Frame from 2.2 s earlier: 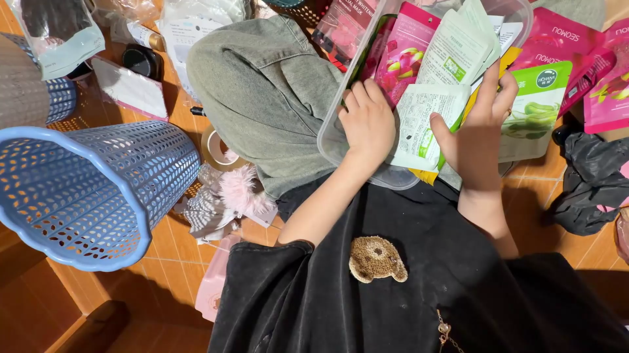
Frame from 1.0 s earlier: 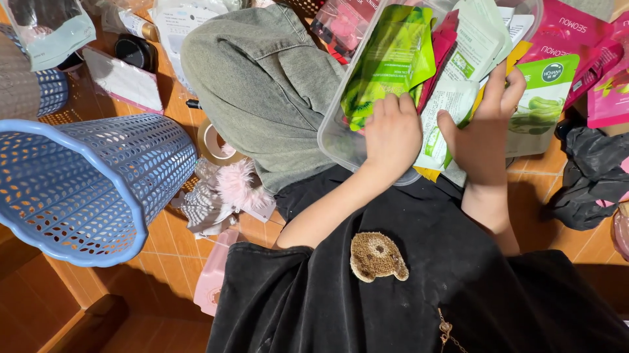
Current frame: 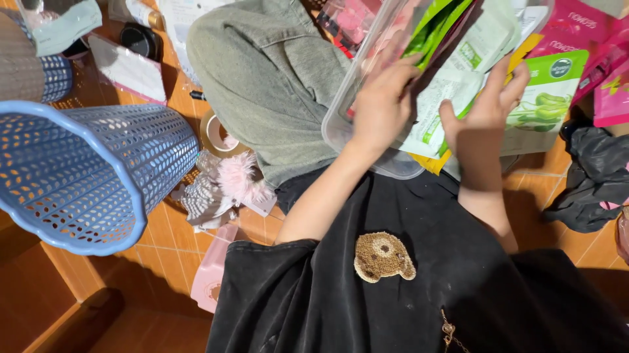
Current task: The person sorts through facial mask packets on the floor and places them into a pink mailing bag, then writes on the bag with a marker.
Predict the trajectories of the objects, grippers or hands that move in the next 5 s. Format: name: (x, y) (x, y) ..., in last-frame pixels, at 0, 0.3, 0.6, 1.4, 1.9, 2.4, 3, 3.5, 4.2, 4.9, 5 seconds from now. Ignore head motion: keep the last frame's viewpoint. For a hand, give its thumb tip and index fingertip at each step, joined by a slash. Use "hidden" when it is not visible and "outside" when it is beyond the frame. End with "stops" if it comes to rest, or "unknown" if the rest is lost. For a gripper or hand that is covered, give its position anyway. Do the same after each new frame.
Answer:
clear plastic box: (430, 78) (430, 78) (430, 78) (427, 55) outside outside outside stops
bunch of yellow and white mask packets: (464, 78) (471, 81) (493, 81) (407, 54) outside outside outside stops
pink dragon fruit mask packet: (450, 37) outside outside outside stops
stack of pink mask packets: (444, 44) (445, 9) outside outside stops
bunch of green mask packets: (434, 27) (420, 2) outside outside stops
green mask packet: (428, 31) hidden hidden hidden outside stops
green and white cucumber mask packet: (543, 102) (543, 102) (543, 102) (543, 102) (543, 102) (550, 111) (549, 118) stops
pink mailing bag: hidden hidden hidden hidden hidden hidden outside outside outside (625, 165) (615, 162)
left hand: (407, 83)/(413, 68) outside (464, 81)/outside (347, 109)/(345, 79) (129, 54)/(143, 38) outside (396, 34)/outside (405, 33)/(407, 15) (401, 22)/(402, 12) (390, 25)/(393, 18) (389, 23)/(393, 15)
right hand: (446, 108)/(505, 61) (442, 103)/(504, 58) (477, 89)/(528, 56) (439, 97)/(454, 109) (432, 75)/(403, 72) (516, 123)/(526, 125) (612, 191)/(618, 193) (615, 189)/(618, 192) (606, 199)/(605, 199) outside/(621, 156) (622, 155)/(607, 158)

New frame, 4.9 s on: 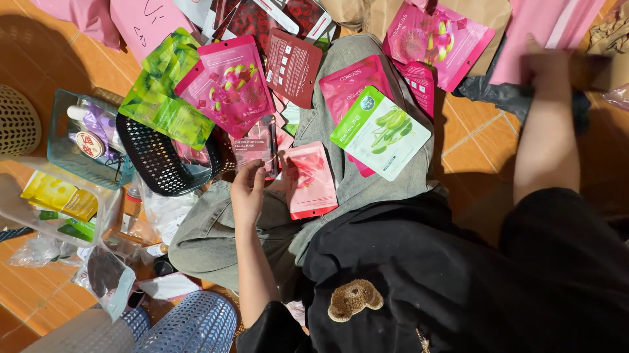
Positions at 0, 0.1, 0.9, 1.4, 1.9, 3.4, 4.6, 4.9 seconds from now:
pink dragon fruit mask packet: (236, 83) (236, 83) (236, 83) (236, 83) (236, 83) (236, 83) (241, 83) (219, 112)
pink mailing bag: (545, 34) (540, 36) (459, 62) (357, 94) (335, 114) (275, 136) (279, 146) (253, 179)
left hand: (261, 168)/(262, 161) (260, 168)/(260, 160) (253, 169)/(252, 162) (323, 167)/(295, 133) (295, 153)/(300, 158) (307, 175)/(299, 167) (229, 100)/(214, 99) (224, 122)/(217, 121)

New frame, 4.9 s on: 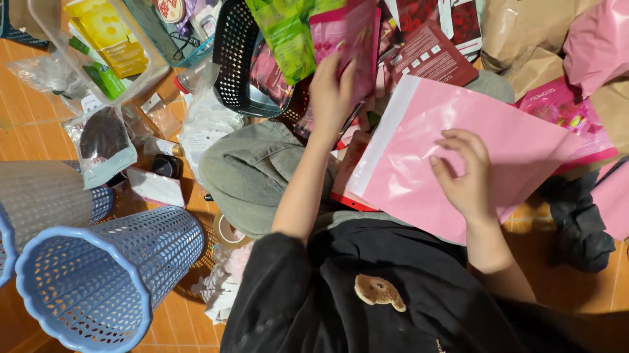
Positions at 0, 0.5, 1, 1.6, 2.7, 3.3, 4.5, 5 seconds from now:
pink dragon fruit mask packet: (344, 49) (411, 164) (413, 149) (413, 147) (391, 142) (383, 144) (353, 140) (351, 140)
left hand: (352, 64)/(344, 58) (375, 191)/(375, 166) (362, 168)/(368, 156) (375, 196)/(374, 179) (335, 168)/(339, 153) (324, 164)/(330, 152) (292, 164)/(298, 150) (293, 165)/(297, 151)
right hand: (428, 158)/(438, 142) (427, 187)/(432, 174) (432, 171)/(433, 164) (434, 154)/(425, 138) (443, 205)/(435, 170) (441, 229)/(430, 170) (408, 212)/(407, 164) (408, 210)/(408, 166)

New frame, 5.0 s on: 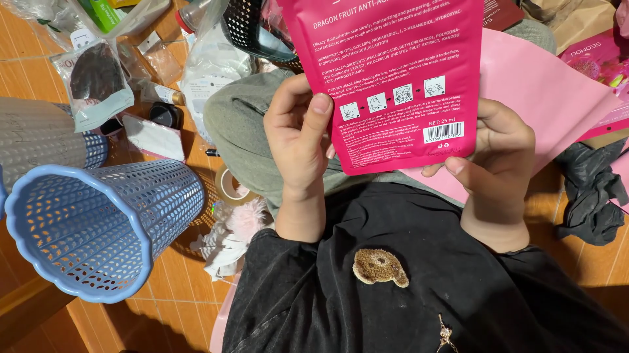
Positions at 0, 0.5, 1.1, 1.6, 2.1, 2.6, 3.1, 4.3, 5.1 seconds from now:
pink dragon fruit mask packet: (391, 71) (389, 70) (348, 67) (419, 98) (490, 99) (492, 91) (486, 90) (305, 78) (368, 30)
stack of pink mask packets: (383, 1) (383, 1) (383, 1) (383, 1) outside outside (396, 32) outside outside
pink mailing bag: (533, 93) (533, 93) (533, 93) (533, 93) (533, 93) (533, 93) (533, 93) (533, 93) (494, 105)
left hand: (322, 98)/(325, 85) (321, 98)/(324, 85) (377, 109)/(365, 88) (375, 57)/(373, 47) (357, 31)/(338, 22) (373, 32)/(350, 4) (373, 50)/(368, 36) (294, 77)/(278, 59) (354, 21)/(338, 20)
right hand: (447, 156)/(450, 107) (445, 155)/(450, 104) (384, 131)/(375, 118) (417, 107)/(419, 90) (500, 101)/(503, 86) (504, 92)/(509, 74) (498, 89)/(500, 73) (466, 54)/(482, 22) (427, 136)/(428, 121)

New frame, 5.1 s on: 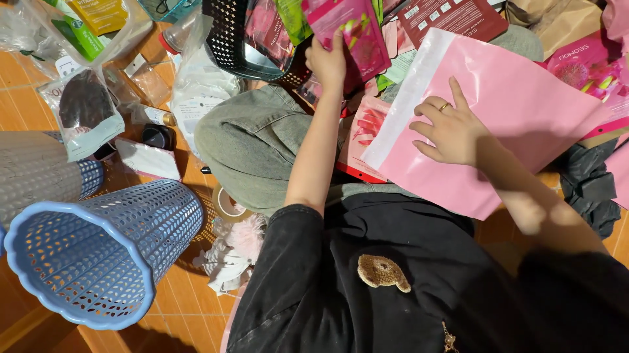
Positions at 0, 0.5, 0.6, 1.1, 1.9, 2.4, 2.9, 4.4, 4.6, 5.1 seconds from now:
pink dragon fruit mask packet: (352, 39) (369, 38) (378, 22) (387, 4) (393, 31) (356, 13) (344, 124) (385, 149) (395, 152) (397, 123)
stack of pink mask packets: (339, 18) (370, 11) outside outside outside (365, 8) (383, 89) (379, 160) (389, 164) (413, 94)
bunch of green mask packets: (375, 12) outside outside outside outside outside (482, 60) hidden hidden (440, 60)
green mask packet: (293, 20) (293, 20) (293, 20) outside outside stops
pink mailing bag: (477, 118) (482, 121) (482, 122) (475, 127) (475, 127) (478, 115) (487, 124) (469, 66) (472, 64) (469, 40)
left hand: (337, 32)/(321, 31) (357, 38)/(344, 27) (359, 38)/(348, 22) outside (360, 17)/outside (338, 48)/(333, 21) (349, 102)/(363, 74) (388, 121)/(396, 104) (397, 125)/(399, 108) (390, 105)/(388, 73)
right hand: (416, 144)/(416, 129) (402, 143)/(398, 127) (405, 138)/(401, 122) (497, 17)/(506, 2) outside (407, 127)/(409, 115) (421, 153)/(416, 149) (396, 160)/(414, 134) (418, 127)/(448, 104) (456, 109)/(457, 96)

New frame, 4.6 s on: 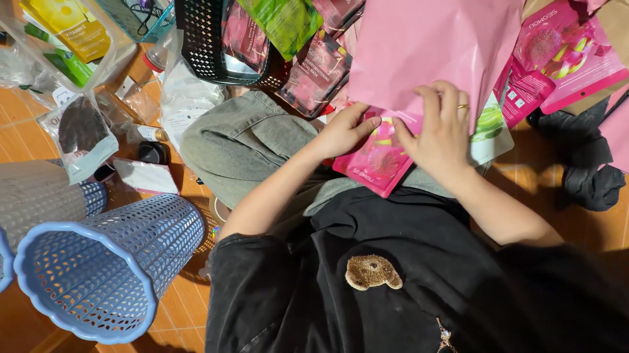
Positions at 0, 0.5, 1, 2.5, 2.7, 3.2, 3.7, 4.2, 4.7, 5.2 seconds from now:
pink dragon fruit mask packet: (381, 149) (378, 120) (382, 116) hidden hidden hidden hidden hidden hidden hidden
stack of pink mask packets: (371, 162) (384, 89) (394, 121) hidden hidden hidden hidden hidden hidden hidden
pink mailing bag: (437, 51) (433, 28) (434, 24) (405, 18) (414, 20) (427, 44) (417, 49) (400, 61) (421, 48) (492, 50)
left hand: (378, 122)/(379, 105) (368, 103)/(362, 72) (371, 79)/(377, 64) (362, 48)/(359, 35) (356, 47)/(360, 34) (350, 39)/(359, 27) (347, 34)/(363, 24) (364, 39)/(379, 25) (492, 57)/(502, 45) (572, 74)/(576, 66)
right hand: (396, 122)/(421, 94) (432, 98)/(430, 84) (460, 98)/(466, 72) (441, 117)/(489, 93) (456, 104)/(470, 95) (466, 133)/(474, 122) (458, 121)/(464, 111) (433, 134)/(439, 114) (441, 151)/(447, 126) (527, 155)/(537, 145)

